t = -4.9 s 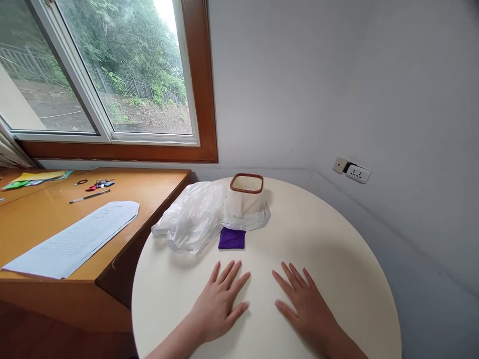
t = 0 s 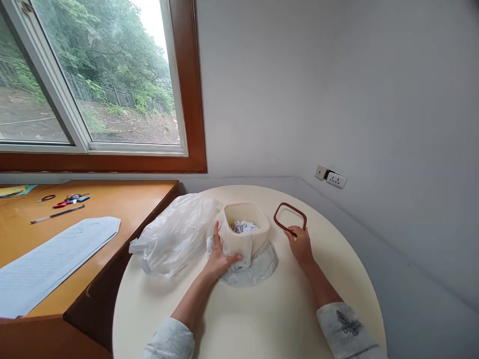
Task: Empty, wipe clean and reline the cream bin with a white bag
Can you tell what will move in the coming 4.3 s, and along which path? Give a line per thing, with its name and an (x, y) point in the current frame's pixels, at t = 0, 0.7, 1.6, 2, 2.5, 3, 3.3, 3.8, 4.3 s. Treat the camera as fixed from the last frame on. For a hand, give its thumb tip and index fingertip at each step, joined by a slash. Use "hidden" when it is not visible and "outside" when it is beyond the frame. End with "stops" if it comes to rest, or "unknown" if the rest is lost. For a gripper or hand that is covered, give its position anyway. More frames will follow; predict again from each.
brown bin rim ring: (290, 218) (298, 224) (297, 225) (298, 227) stops
left hand: (241, 253)/(215, 222) (239, 249)/(220, 221) (240, 250)/(221, 222) (240, 251)/(221, 222) (232, 246)/(210, 220) (217, 238)/(215, 231) (218, 242)/(219, 241) (217, 244)/(218, 245) (213, 248)/(215, 237)
right hand: (287, 228)/(287, 230) (293, 233)/(295, 237) (292, 234)/(294, 238) (293, 235)/(294, 238) (292, 235)/(291, 234) (273, 237)/(274, 242) (269, 246)/(271, 247) (271, 246)/(274, 249) (275, 241)/(278, 246)

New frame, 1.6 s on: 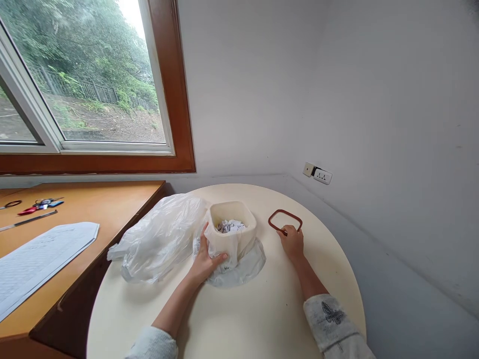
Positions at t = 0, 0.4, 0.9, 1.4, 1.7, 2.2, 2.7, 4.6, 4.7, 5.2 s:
left hand: (226, 251)/(207, 223) (226, 252)/(207, 223) (218, 247)/(195, 222) (203, 239)/(202, 232) (205, 244)/(206, 242) (203, 246)/(205, 247) (200, 250)/(202, 239) (190, 241)/(190, 231) (187, 243)/(189, 228) (199, 242)/(200, 230)
right hand: (281, 231)/(282, 235) (281, 232)/(282, 235) (280, 232)/(280, 231) (261, 236)/(262, 240) (257, 245)/(259, 245) (260, 244)/(263, 247) (263, 239)/(266, 244) (273, 236)/(271, 225) (273, 237)/(272, 224) (273, 231)/(270, 228)

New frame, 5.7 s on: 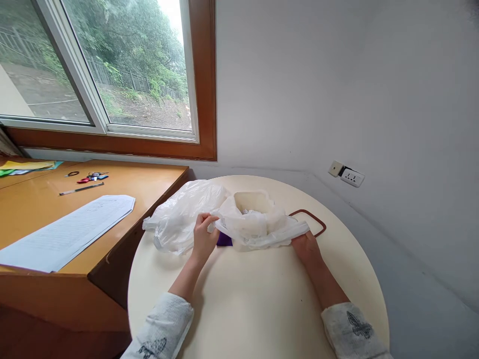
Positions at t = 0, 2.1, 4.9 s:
cream plastic bin: (254, 215) (254, 215) (247, 199)
white liner bag with paper scraps: (255, 225) (269, 200) hidden
left hand: (218, 224)/(220, 219) (208, 147)/(217, 148) (255, 195)/(252, 194)
right hand: (303, 222)/(292, 217) (333, 177)/(336, 178) unknown

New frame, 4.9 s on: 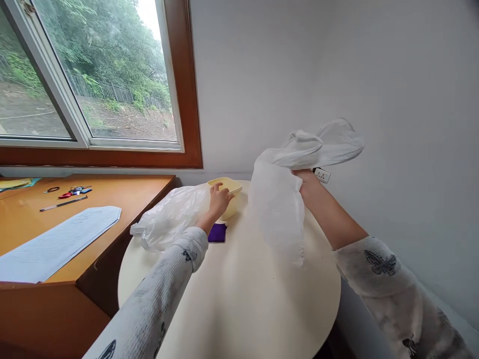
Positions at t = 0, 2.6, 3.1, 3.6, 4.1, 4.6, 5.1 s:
white liner bag with paper scraps: hidden (229, 229) (230, 230) (228, 230) (226, 227) (227, 233) (231, 253)
left hand: (233, 195)/(231, 195) (228, 201)/(232, 206) (228, 201)/(231, 207) (227, 202)/(230, 209) (229, 204)/(229, 211) unknown

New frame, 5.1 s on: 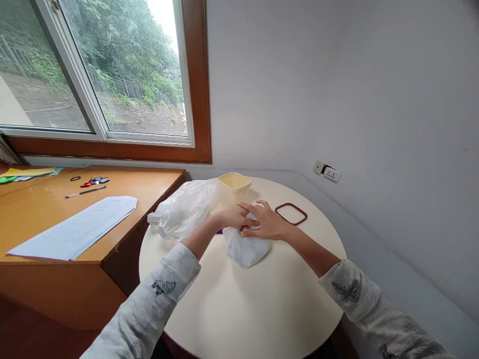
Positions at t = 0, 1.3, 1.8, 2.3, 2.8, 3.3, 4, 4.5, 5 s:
white liner bag with paper scraps: (246, 241) (257, 223) (267, 235) (270, 239) (268, 240) (267, 230) (259, 223) (250, 230) (254, 228)
right hand: (242, 234)/(238, 205) (279, 213)/(274, 213) (285, 229)/(284, 230) (292, 242)/(296, 243) (293, 246)/(295, 246) (289, 236)/(290, 236) (271, 235)/(274, 237) (244, 252)/(246, 254) unknown

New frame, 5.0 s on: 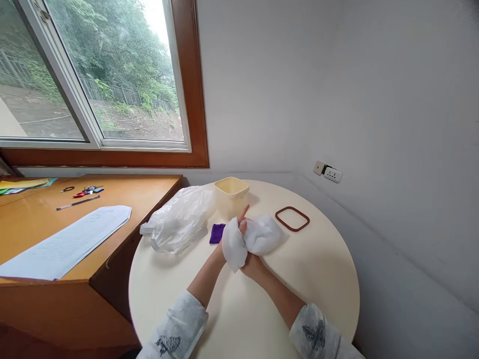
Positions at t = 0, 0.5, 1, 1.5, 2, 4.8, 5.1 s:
white liner bag with paper scraps: (251, 238) (248, 259) (248, 255) (250, 254) (249, 246) (240, 228) (241, 229)
left hand: (245, 219)/(254, 214) (240, 229)/(245, 243) (242, 229)/(244, 226) (245, 233)/(239, 234) (244, 232)/(243, 221) (235, 230)/(235, 231) (236, 236)/(236, 235)

